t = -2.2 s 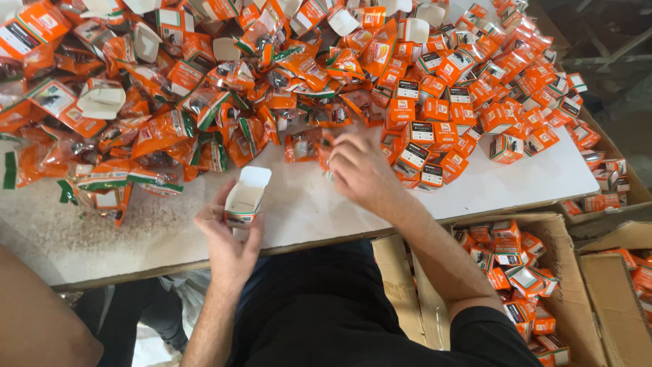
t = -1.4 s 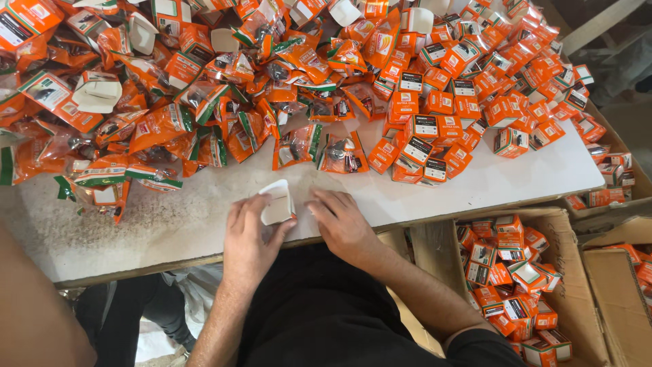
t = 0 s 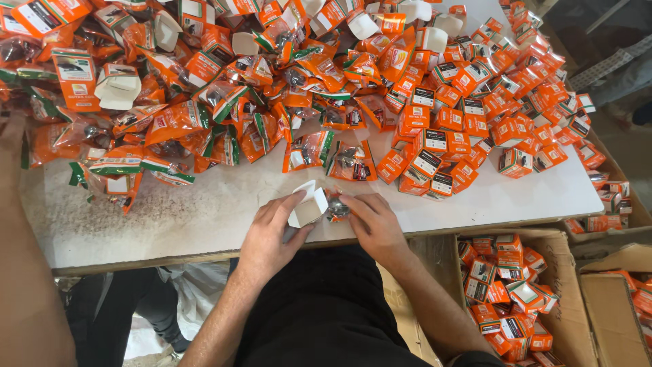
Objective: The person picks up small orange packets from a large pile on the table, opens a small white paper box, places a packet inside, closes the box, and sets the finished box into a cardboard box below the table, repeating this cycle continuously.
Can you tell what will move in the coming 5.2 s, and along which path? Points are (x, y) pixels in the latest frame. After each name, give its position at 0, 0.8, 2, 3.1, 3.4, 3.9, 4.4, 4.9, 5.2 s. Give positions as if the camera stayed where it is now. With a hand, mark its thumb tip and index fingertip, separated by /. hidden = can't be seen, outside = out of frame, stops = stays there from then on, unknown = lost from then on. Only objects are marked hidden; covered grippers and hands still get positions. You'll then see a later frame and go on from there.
small orange and white paper box: (308, 205) (309, 210) (317, 214) (403, 180) stops
small orange plastic packet: (337, 208) (310, 216) hidden hidden hidden hidden hidden hidden hidden
small orange plastic packet: (351, 161) (351, 161) (351, 161) (363, 163) (347, 208) (326, 219) (343, 223) (355, 201) (322, 213)
left hand: (309, 228)/(300, 192) (312, 232)/(304, 203) (311, 233)/(304, 220) (358, 184)/(364, 163) (333, 221)/(353, 192) (266, 10)/outside (257, 10)/outside (303, 215)/(315, 176) (296, 226)/(304, 210)
right hand: (351, 215)/(344, 193) (312, 210)/(311, 201) (316, 224)/(322, 195) (405, 191)/(410, 184) (349, 220)/(356, 189) (330, 215)/(315, 200) (348, 203)/(334, 190) (342, 196)/(338, 174) (333, 202)/(328, 192)

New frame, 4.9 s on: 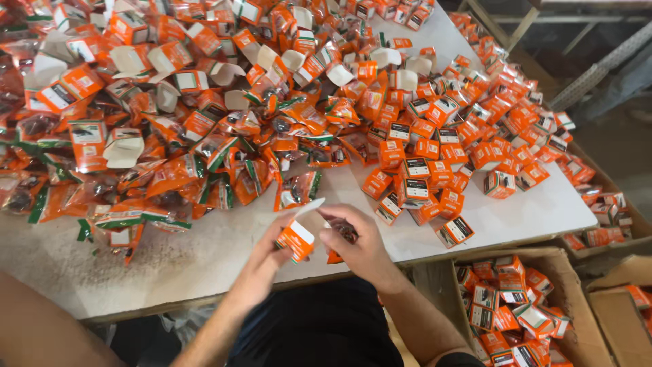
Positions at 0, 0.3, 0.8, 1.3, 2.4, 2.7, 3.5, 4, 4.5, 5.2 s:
small orange and white paper box: (298, 234) (297, 236) (293, 232) (301, 244) (303, 238) (303, 236) (295, 230) (306, 248) (305, 250) (379, 193)
small orange plastic packet: (341, 234) (311, 248) (319, 242) (333, 236) (302, 247) (300, 243) hidden hidden hidden hidden
left hand: (291, 252)/(301, 214) (286, 263)/(292, 247) (301, 256)/(286, 250) (308, 262)/(291, 247) (302, 264)/(300, 230) (303, 264)/(291, 235) (298, 258)/(290, 245) (302, 262)/(284, 243) (302, 265)/(290, 243) (298, 222)/(299, 190)
right hand: (326, 231)/(321, 210) (320, 236)/(314, 228) (317, 252)/(316, 221) (325, 257)/(342, 222) (302, 243)/(307, 232) (305, 256)/(303, 237) (303, 249)/(297, 236) (306, 266)/(297, 243) (304, 269)/(297, 248) (360, 209)/(363, 196)

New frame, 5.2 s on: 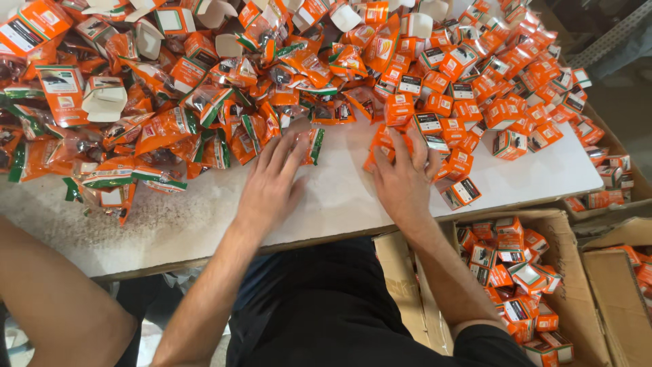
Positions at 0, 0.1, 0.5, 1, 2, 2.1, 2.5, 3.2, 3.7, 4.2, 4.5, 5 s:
small orange and white paper box: hidden hidden hidden outside (296, 20) (314, 102) (303, 218) (306, 215) (301, 208) stops
small orange plastic packet: (307, 146) (318, 161) (308, 197) hidden hidden (364, 210) (334, 216) (339, 212) (332, 210) (343, 219) (299, 211) (302, 212)
left hand: (301, 183)/(302, 148) (309, 171)/(317, 146) (255, 23)/(250, 8) (323, 29)/outside (289, 57)/outside (294, 125)/(311, 75) (308, 236)/(297, 190) (287, 230)/(292, 211) (293, 232)/(282, 213) (303, 224)/(296, 196) (300, 228)/(295, 189) (306, 228)/(296, 197)
right hand: (367, 169)/(370, 156) (355, 174)/(356, 156) (305, 210)/(302, 187) (314, 214)/(307, 197) (321, 214)/(331, 212) (340, 202)/(347, 196) (314, 222)/(305, 194) (325, 205)/(325, 194) (320, 202)/(316, 193) (337, 233)/(354, 201) (306, 221)/(303, 197) (309, 213)/(302, 201)

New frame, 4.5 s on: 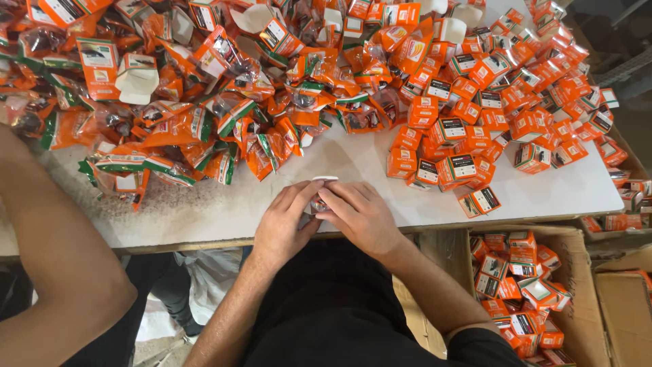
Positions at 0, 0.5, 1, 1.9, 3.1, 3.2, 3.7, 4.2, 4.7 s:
small orange and white paper box: (320, 197) (321, 197) (321, 199) (322, 206) (340, 195) (393, 163) hidden hidden hidden
small orange and white paper box: (138, 79) (138, 79) (138, 79) (138, 79) (138, 79) (138, 79) (151, 57) (291, 191) (321, 199)
small orange plastic packet: hidden hidden hidden hidden hidden hidden hidden (333, 189) (345, 208)
left hand: (318, 220)/(318, 182) (324, 221)/(318, 189) (319, 220)/(321, 201) (317, 218)/(303, 195) (296, 212)/(303, 191) (220, 157)/(225, 130) (149, 40)/(145, 37) (289, 175)/(290, 168) (318, 227)/(306, 204)
right hand: (326, 214)/(326, 190) (329, 206)/(324, 194) (329, 205)/(322, 193) (328, 221)/(320, 199) (341, 207)/(339, 196) (384, 170)/(399, 159) (307, 110)/(314, 74) (330, 198)/(325, 173) (324, 222)/(326, 205)

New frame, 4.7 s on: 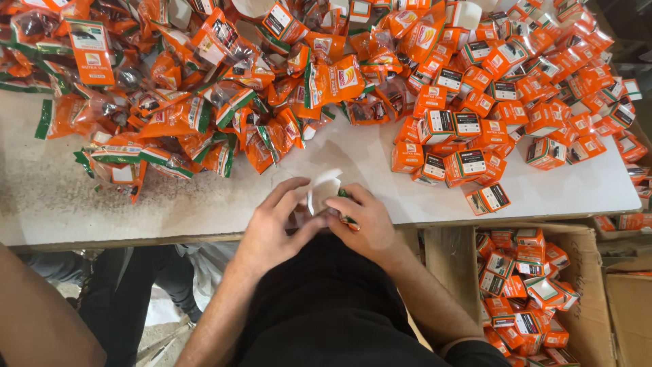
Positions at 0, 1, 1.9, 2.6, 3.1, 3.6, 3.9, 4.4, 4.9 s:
small orange plastic packet: (346, 204) (359, 194) (376, 197) (341, 187) (322, 194) (326, 194) (332, 191) (330, 196) (332, 203)
left hand: (318, 223)/(306, 200) (311, 220)/(317, 184) (318, 216)/(309, 185) (319, 214)/(311, 176) (322, 216)/(315, 175) (321, 213)/(316, 186) (327, 216)/(322, 185) (324, 216)/(319, 191) (323, 219)/(326, 192)
right hand: (325, 218)/(327, 201) (343, 191)/(343, 184) (368, 207)/(374, 175) (360, 213)/(347, 210) (336, 187)/(324, 179) (333, 209)/(324, 187) (348, 206)/(342, 186) (341, 209)/(335, 188) (340, 193)/(327, 184)

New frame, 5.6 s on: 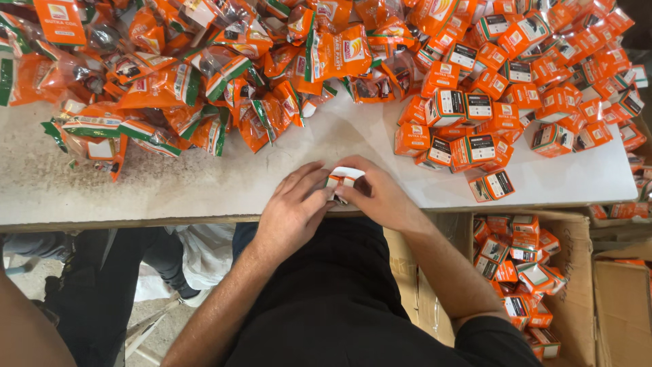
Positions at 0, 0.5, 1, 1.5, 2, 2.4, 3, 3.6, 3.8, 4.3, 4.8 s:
small orange and white paper box: (437, 153) (437, 153) (437, 153) (437, 153) (447, 151) (468, 116) hidden hidden hidden hidden hidden
small orange and white paper box: (343, 183) (341, 190) (336, 191) (397, 187) hidden hidden hidden hidden hidden hidden hidden
small orange and white paper box: hidden hidden hidden hidden hidden hidden hidden outside (318, 15) (332, 188) (328, 171)
small orange plastic packet: (373, 86) (373, 86) (373, 86) (373, 86) (373, 86) (373, 86) (378, 85) (362, 157) (358, 164) (347, 181) (356, 166)
bunch of closed orange boxes: (478, 120) (478, 120) (478, 120) (478, 120) (489, 113) (505, 78) (498, 79) stops
left hand: (331, 205)/(330, 190) (330, 205)/(315, 194) (323, 208)/(313, 187) (343, 217)/(327, 168) (447, 171)/(480, 108) (467, 139)/(492, 66) (369, 110)/(376, 64) outside (305, 66)/outside (316, 197)/(319, 186) (328, 188)/(318, 161)
right hand: (339, 191)/(337, 173) (345, 206)/(335, 183) (340, 204)/(330, 191) (383, 193)/(380, 174) (442, 168)/(501, 115) (462, 133)/(516, 76) (384, 129)/(392, 102) (363, 182)/(353, 163) (366, 170)/(371, 166) (340, 176)/(341, 165) (347, 182)/(354, 154)

